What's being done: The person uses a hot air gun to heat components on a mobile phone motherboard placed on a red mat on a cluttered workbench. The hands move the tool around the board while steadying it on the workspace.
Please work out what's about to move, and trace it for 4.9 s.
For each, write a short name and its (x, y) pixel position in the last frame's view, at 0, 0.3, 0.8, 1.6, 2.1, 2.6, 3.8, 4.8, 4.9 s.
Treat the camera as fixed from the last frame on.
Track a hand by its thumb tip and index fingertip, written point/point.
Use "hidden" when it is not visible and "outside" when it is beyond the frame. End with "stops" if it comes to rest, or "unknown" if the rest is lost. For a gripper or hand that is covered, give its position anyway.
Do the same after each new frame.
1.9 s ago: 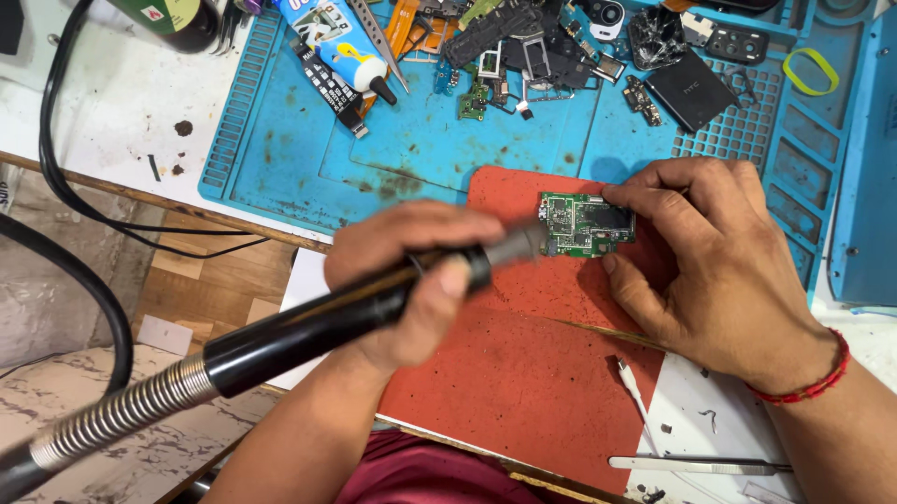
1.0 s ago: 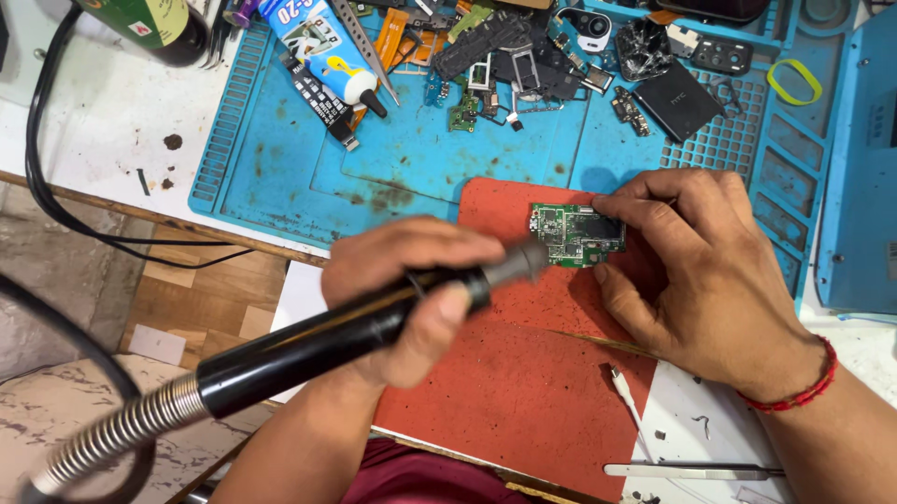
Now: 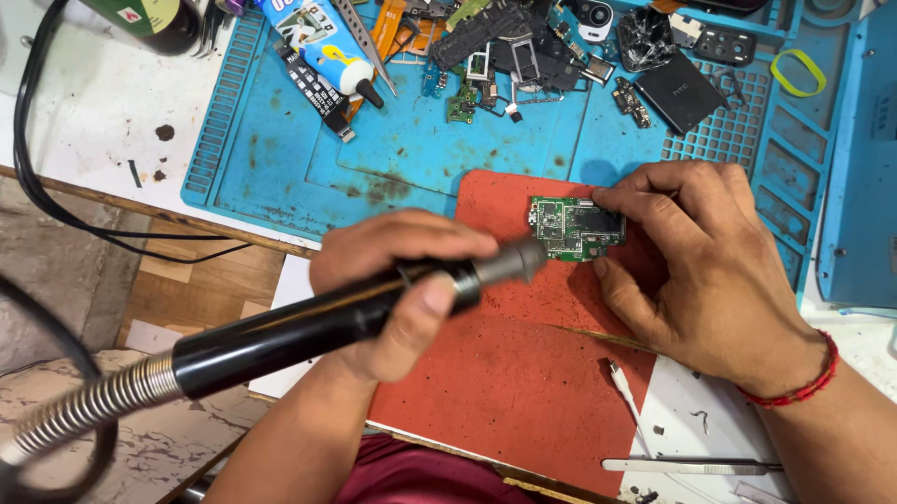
black hot air gun handle: (350, 314) (377, 324) (370, 312) (378, 272) (383, 192) (395, 211) (397, 234) (400, 233) (389, 241)
left hand: (449, 278)/(468, 233) (470, 296)/(488, 254) (461, 289)/(482, 244) (498, 238)/(509, 214) (472, 158)/(493, 162) (495, 170)/(504, 151) (512, 221)/(526, 193) (508, 224)/(521, 206) (500, 228)/(520, 206)

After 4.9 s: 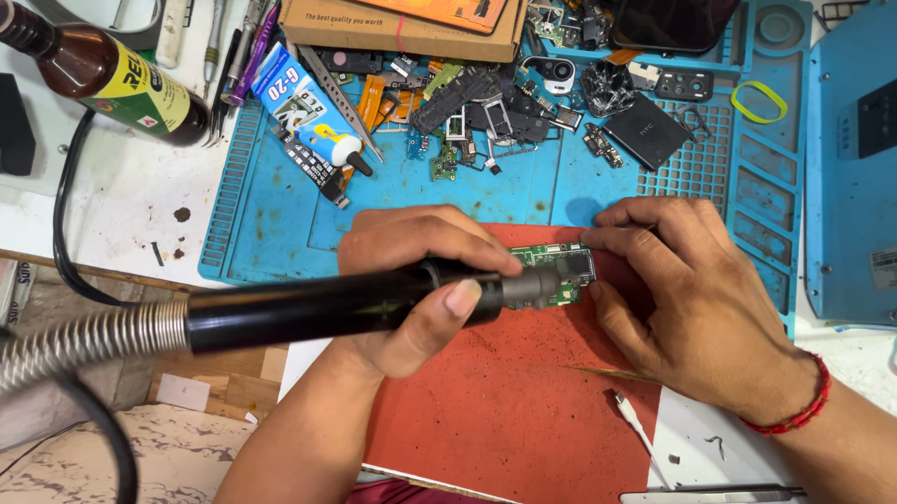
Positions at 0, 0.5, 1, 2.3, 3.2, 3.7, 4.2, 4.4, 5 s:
black hot air gun handle: (371, 304) (358, 292) (361, 302) (339, 284) (359, 308) (367, 292) (355, 287) (374, 317) (370, 311)
green phone motherboard: (547, 274) (546, 274) (545, 267) (574, 261) (576, 263) (578, 264) (575, 267) (573, 268) (569, 273)
left hand: (473, 283)/(494, 259) (464, 270)/(487, 247) (467, 282)/(492, 258) (444, 241)/(457, 221) (476, 277)/(494, 250) (472, 266)/(488, 250) (453, 254)/(472, 234) (482, 312)/(502, 281) (485, 304)/(506, 274)

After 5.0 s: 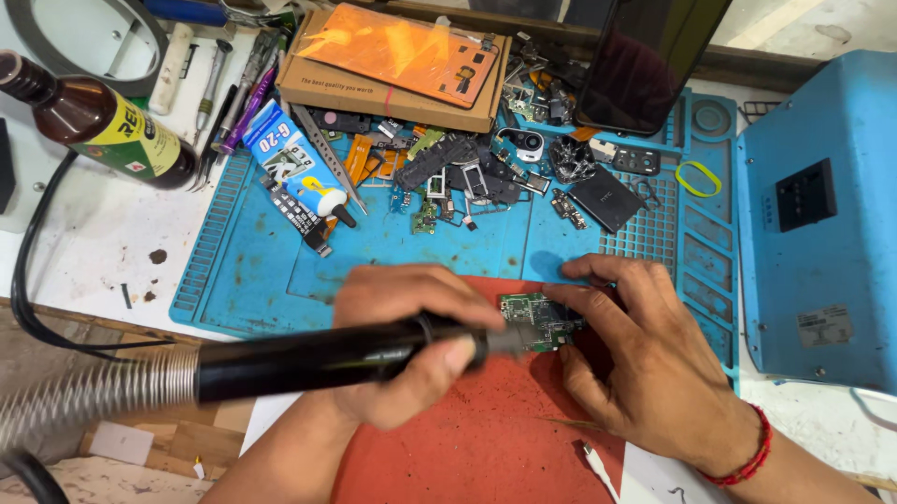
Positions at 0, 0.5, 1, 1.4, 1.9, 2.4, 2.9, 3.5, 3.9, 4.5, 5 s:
black hot air gun handle: (362, 356) (376, 357) (364, 343) (361, 349) (361, 348) (356, 340) (347, 335) (334, 327) (329, 331) (345, 336) (340, 331)
left hand: (468, 351)/(487, 323) (476, 358)/(495, 324) (470, 327)/(484, 306) (480, 328)/(487, 303) (475, 319)/(486, 298) (472, 309)/(485, 293) (458, 304)/(470, 283) (439, 308)/(458, 290) (439, 318)/(461, 301) (456, 316)/(470, 298) (451, 336)/(472, 317)
right hand: (572, 353)/(554, 286) (571, 357)/(558, 281) (587, 331)/(578, 280) (578, 334)/(564, 282) (578, 337)/(566, 284) (578, 339)/(565, 286) (571, 352)/(568, 279) (566, 355)/(552, 288) (573, 356)/(555, 291) (563, 364)/(555, 294) (563, 362)/(555, 293)

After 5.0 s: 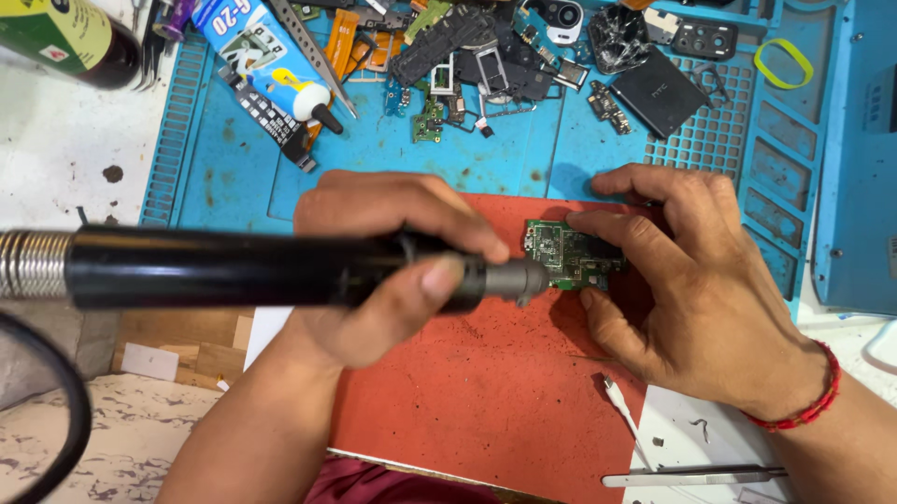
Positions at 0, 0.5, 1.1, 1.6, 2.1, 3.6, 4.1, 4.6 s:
black hot air gun handle: (308, 273) (289, 272) (298, 277) (304, 276) (303, 280) (313, 291) (314, 311) (351, 318)
green phone motherboard: (575, 255) (570, 254) (573, 254) (573, 254) (573, 254) (555, 259) (543, 252) (547, 256)
left hand: (452, 279)/(480, 251) (431, 239)/(459, 210) (452, 242)/(467, 216) (444, 276)/(470, 240) (459, 262)/(479, 231) (469, 262)/(485, 225) (472, 275)/(487, 242) (489, 315)/(510, 269)
right hand: (585, 298)/(582, 217) (584, 298)/(579, 218) (589, 299)/(583, 220) (587, 298)/(582, 218) (590, 299)/(584, 219) (588, 301)/(571, 217) (585, 287)/(600, 201) (604, 283)/(596, 215)

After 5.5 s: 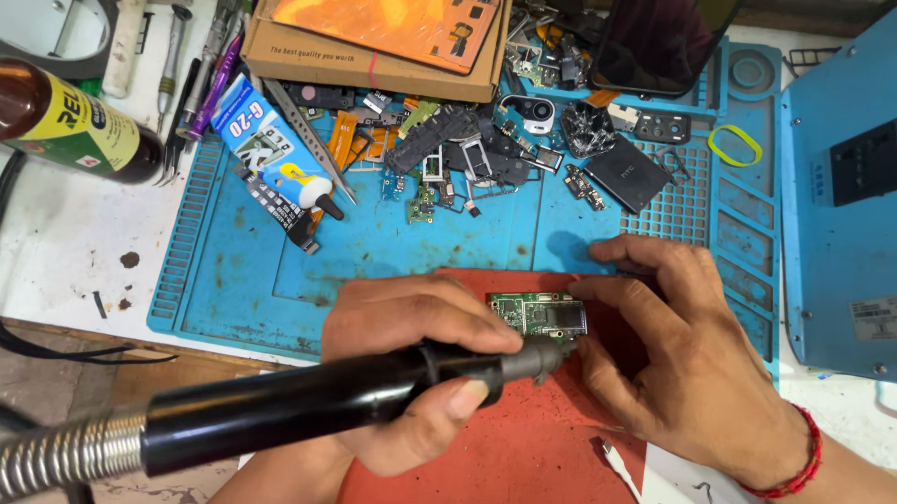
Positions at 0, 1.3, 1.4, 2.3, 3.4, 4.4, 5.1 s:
black hot air gun handle: (353, 395) (336, 381) (334, 387) (314, 341) (325, 350) (350, 379) (321, 391)
green phone motherboard: (538, 322) (561, 321) (560, 320) (572, 315) (570, 321) (539, 334) (535, 338)
left hand: (478, 389)/(498, 338) (450, 360)/(477, 324) (466, 364)/(488, 324) (413, 301)/(440, 275) (442, 323)/(464, 291) (458, 361)/(482, 328) (470, 369)/(487, 334)
right hand: (590, 349)/(571, 282) (580, 359)/(577, 280) (573, 370)/(570, 277) (572, 363)/(582, 286) (577, 369)/(576, 288) (584, 359)/(578, 296) (592, 356)/(573, 291)

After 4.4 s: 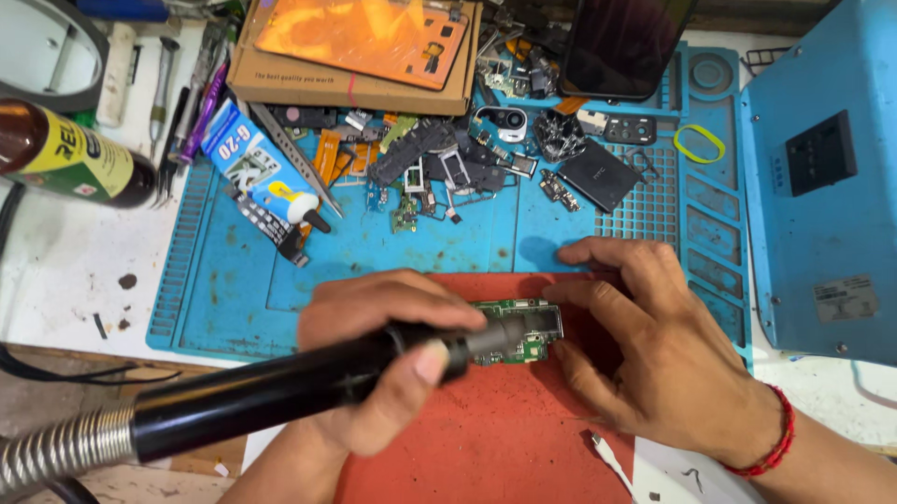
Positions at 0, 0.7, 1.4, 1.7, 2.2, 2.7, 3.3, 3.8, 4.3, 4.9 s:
black hot air gun handle: (329, 379) (302, 392) (306, 397) (300, 378) (287, 383) (298, 380) (298, 388) (300, 392) (310, 403) (284, 391)
left hand: (432, 357)/(456, 326) (443, 363)/(459, 331) (443, 373)/(458, 329) (427, 332)/(445, 304) (423, 355)/(442, 315) (439, 355)/(461, 322) (433, 340)/(443, 306) (441, 363)/(455, 323) (441, 395)/(463, 348) (435, 358)/(453, 324)

